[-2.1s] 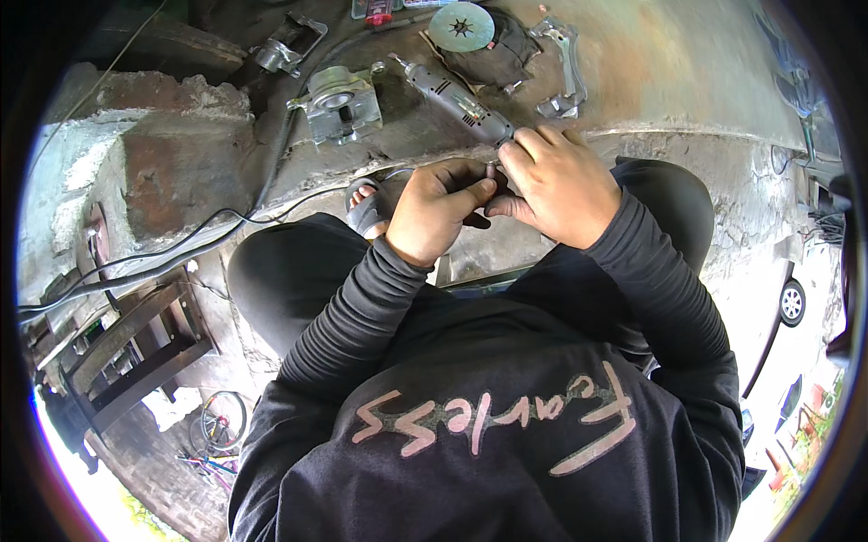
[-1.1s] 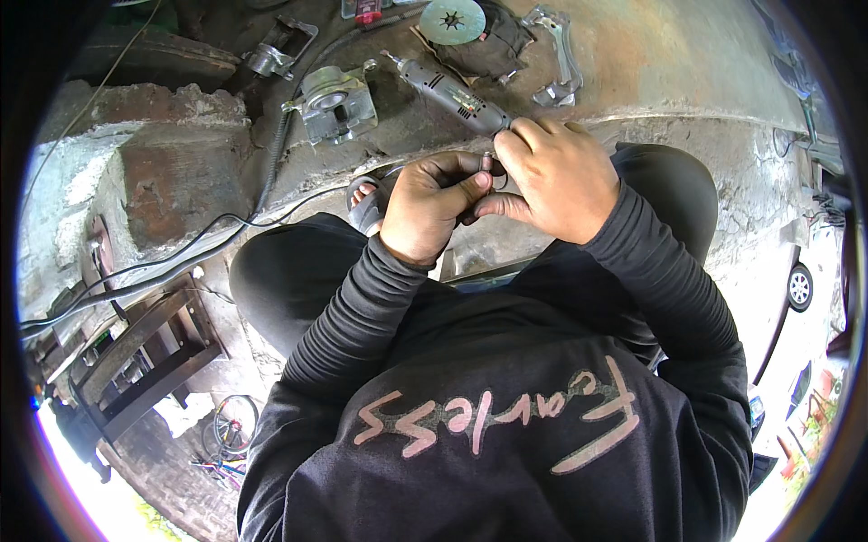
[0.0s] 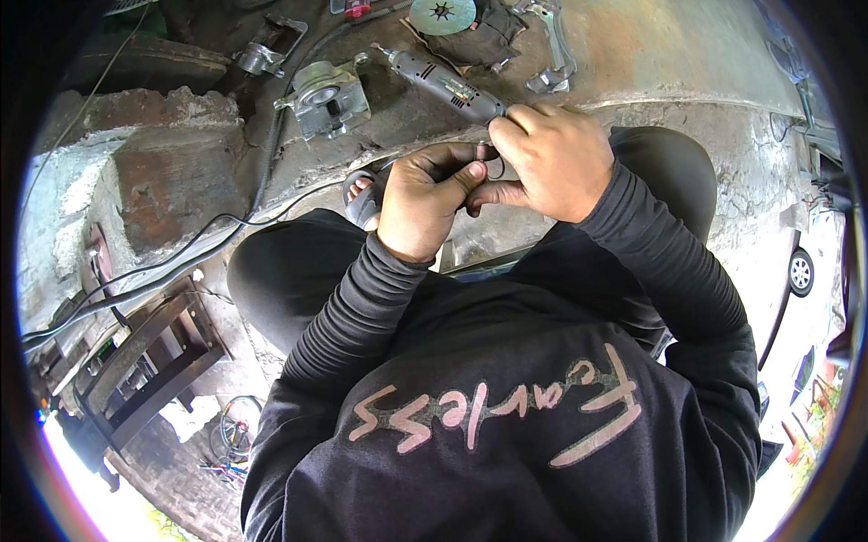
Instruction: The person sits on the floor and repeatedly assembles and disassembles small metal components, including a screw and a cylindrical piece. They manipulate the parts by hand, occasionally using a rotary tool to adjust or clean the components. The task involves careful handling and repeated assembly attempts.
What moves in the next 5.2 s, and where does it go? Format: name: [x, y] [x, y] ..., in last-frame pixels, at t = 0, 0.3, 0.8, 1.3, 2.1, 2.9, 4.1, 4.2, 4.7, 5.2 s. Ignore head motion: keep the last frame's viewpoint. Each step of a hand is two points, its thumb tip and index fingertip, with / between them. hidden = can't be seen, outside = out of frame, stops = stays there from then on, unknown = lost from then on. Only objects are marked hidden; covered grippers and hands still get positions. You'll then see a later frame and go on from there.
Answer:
small cylindrical sanding bit on a metal shank: [481, 152] [483, 154] [483, 156] [482, 159] [477, 174] hidden hidden hidden hidden hidden
left hand: [481, 165]/[489, 156] [482, 166]/[490, 157] [483, 168]/[490, 163] [479, 169]/[487, 169] [463, 152]/[485, 159] [468, 157]/[482, 164] [464, 159]/[479, 168] stops
right hand: [480, 198]/[511, 142] [480, 199]/[509, 144] [477, 205]/[505, 149] [475, 205]/[504, 154] [474, 205]/[501, 157] [485, 189]/[496, 160] [474, 205]/[495, 164] stops

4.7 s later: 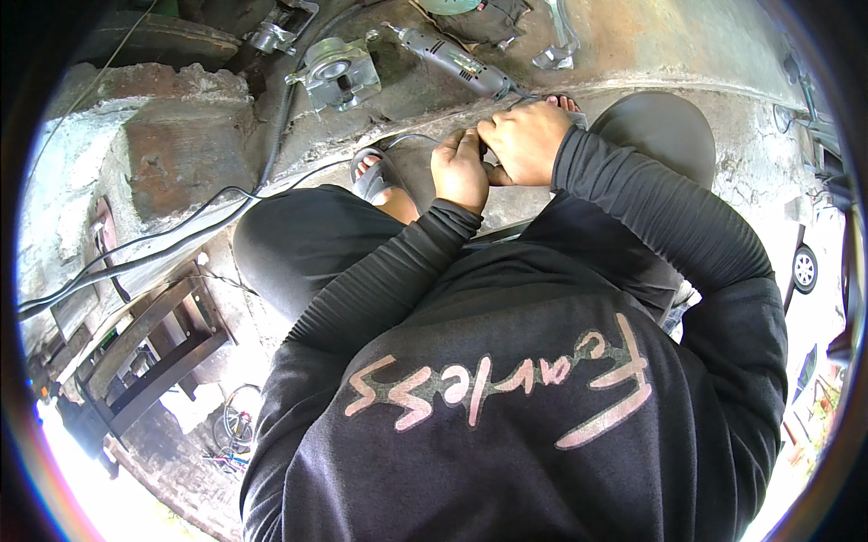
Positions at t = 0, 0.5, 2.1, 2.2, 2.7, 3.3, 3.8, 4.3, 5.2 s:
small cylindrical sanding bit on a metal shank: hidden hidden [488, 129] [489, 128] [494, 104] [484, 107] [472, 145] [459, 161] [454, 151]
small red-handled screwdriver: hidden hidden [539, 103] [539, 104] [539, 95] [552, 97] [501, 169] [517, 197] [474, 21]
left hand: [469, 129]/[485, 138] [468, 129]/[485, 138] [463, 105]/[505, 142] [465, 106]/[505, 142] [476, 106]/[499, 123] [465, 120]/[464, 115] [451, 146]/[452, 141] [447, 160]/[447, 162] [447, 150]/[444, 150]
right hand: [483, 171]/[497, 132] [480, 170]/[498, 133] [505, 118]/[493, 109] [504, 118]/[493, 107] [507, 96]/[504, 87] [501, 110]/[497, 102] [475, 152]/[490, 158] [459, 163]/[463, 183] [457, 153]/[461, 169]

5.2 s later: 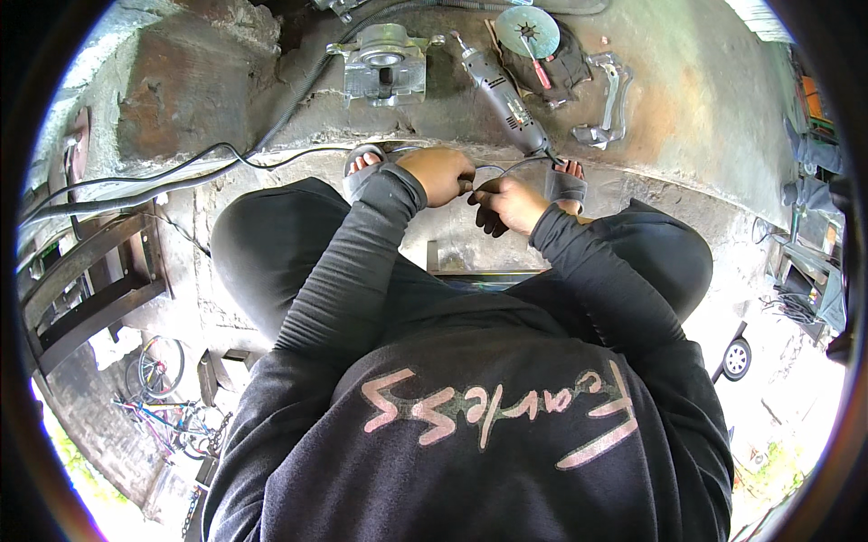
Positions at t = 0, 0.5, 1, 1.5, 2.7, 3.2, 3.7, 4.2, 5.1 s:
small cylindrical sanding bit on a metal shank: [471, 190] [465, 177] [461, 168] hidden hidden [475, 167] [473, 166] [467, 168] [462, 170]
left hand: [466, 188]/[460, 185] [469, 164]/[464, 178] [453, 165]/[464, 175] [453, 167]/[466, 174] [452, 162]/[466, 167] [466, 152]/[475, 159] [468, 147]/[475, 157] [462, 148]/[470, 156] [455, 168]/[464, 179]
right hand: [474, 193]/[470, 209] [458, 176]/[463, 185] [459, 167]/[453, 176] [458, 171]/[449, 178] [459, 161]/[453, 171] [487, 167]/[467, 173] [479, 169]/[468, 170] [469, 166]/[461, 166] [459, 175]/[451, 177]

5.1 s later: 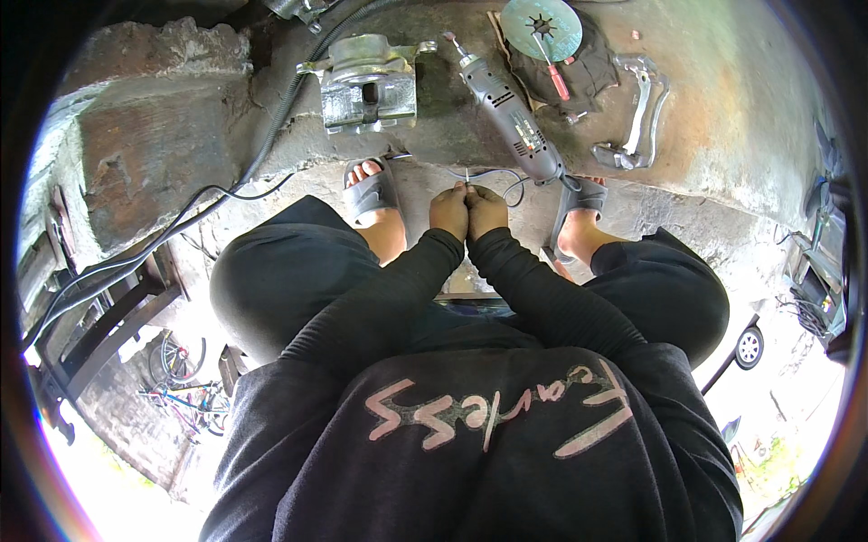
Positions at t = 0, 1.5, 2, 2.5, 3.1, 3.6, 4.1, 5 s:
small cylindrical sanding bit on a metal shank: [468, 182] [467, 182] [466, 182] [466, 182] [492, 186] [584, 524] outside outside
left hand: [460, 182]/[471, 192] [461, 178]/[469, 191] [460, 177]/[470, 191] [462, 177]/[466, 191] [485, 169]/[495, 181] [569, 527]/[562, 523] outside outside
right hand: [465, 187]/[457, 187] [468, 187]/[460, 189] [467, 187]/[458, 189] [466, 187]/[458, 188] [502, 192]/[486, 208] [591, 531]/[583, 517] outside outside

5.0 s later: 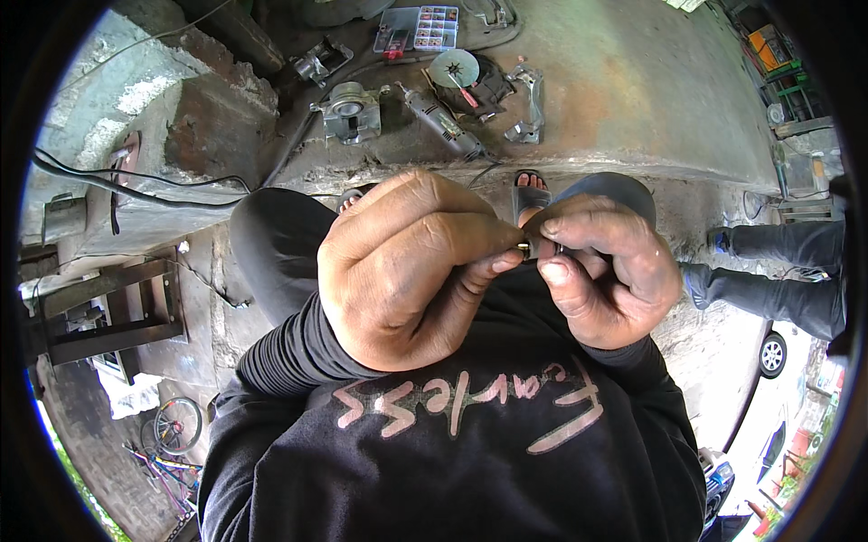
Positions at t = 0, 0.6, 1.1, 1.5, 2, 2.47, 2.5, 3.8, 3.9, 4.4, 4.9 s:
small cylindrical sanding bit on a metal shank: [540, 248] [461, 153] [396, 142] [414, 155] [409, 158] [412, 160] [412, 160] hidden hidden hidden hidden
small red-handled screwdriver: [465, 93] [465, 93] [463, 91] [445, 96] [423, 150] stops
left hand: [509, 251]/[496, 235] [454, 156]/[460, 160] [405, 139]/[403, 138] [418, 157]/[413, 152] [409, 160]/[407, 154] [408, 162]/[408, 156] [409, 161]/[409, 156] [416, 168]/[412, 157] stops
right hand: [536, 256]/[553, 221] [474, 148]/[465, 139] [469, 105]/[471, 90] [448, 107]/[443, 102] [428, 144]/[420, 147] [431, 146]/[423, 151] [431, 146]/[423, 151] [410, 146]/[411, 153] stops

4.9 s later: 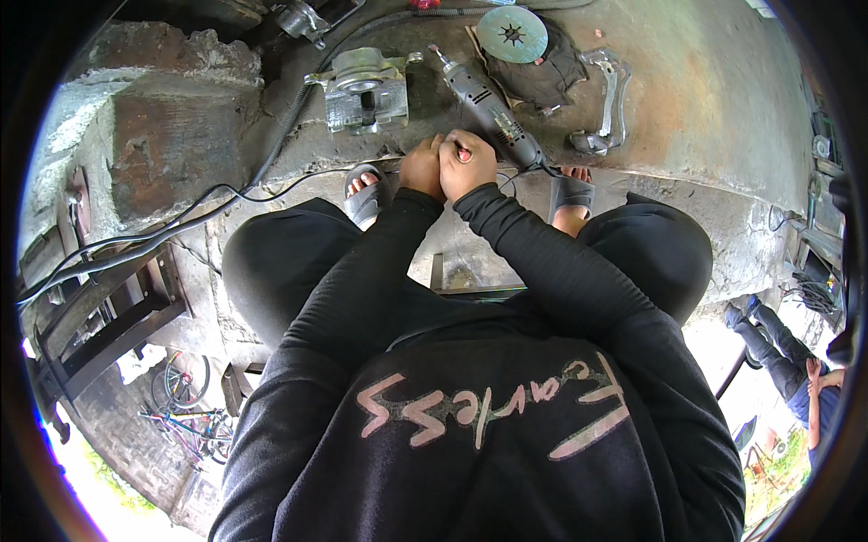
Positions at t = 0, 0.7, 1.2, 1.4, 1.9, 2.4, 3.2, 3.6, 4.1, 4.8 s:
small cylindrical sanding bit on a metal shank: hidden hidden hidden [455, 111] [496, 126] [576, 296] [616, 532] [629, 523] [624, 523] [602, 503]
small red-handled screwdriver: [462, 153] [460, 153] [468, 139] [536, 79] [528, 83] [535, 86] stops
left hand: [448, 158]/[443, 137] [450, 155]/[444, 139] [450, 148]/[440, 144] [462, 117]/[455, 111] [494, 145]/[515, 93] [552, 334]/[608, 214] [591, 525]/[603, 525] [599, 515]/[608, 529] [586, 510]/[605, 538] [561, 483]/[596, 511]
right hand: [441, 140]/[446, 148] [439, 139]/[445, 148] [451, 128]/[450, 137] [502, 77]/[510, 79] [528, 86]/[532, 53] [648, 326]/[669, 237] [620, 539]/[637, 539] [621, 522]/[647, 527] [608, 515]/[636, 525] [595, 503]/[617, 506]

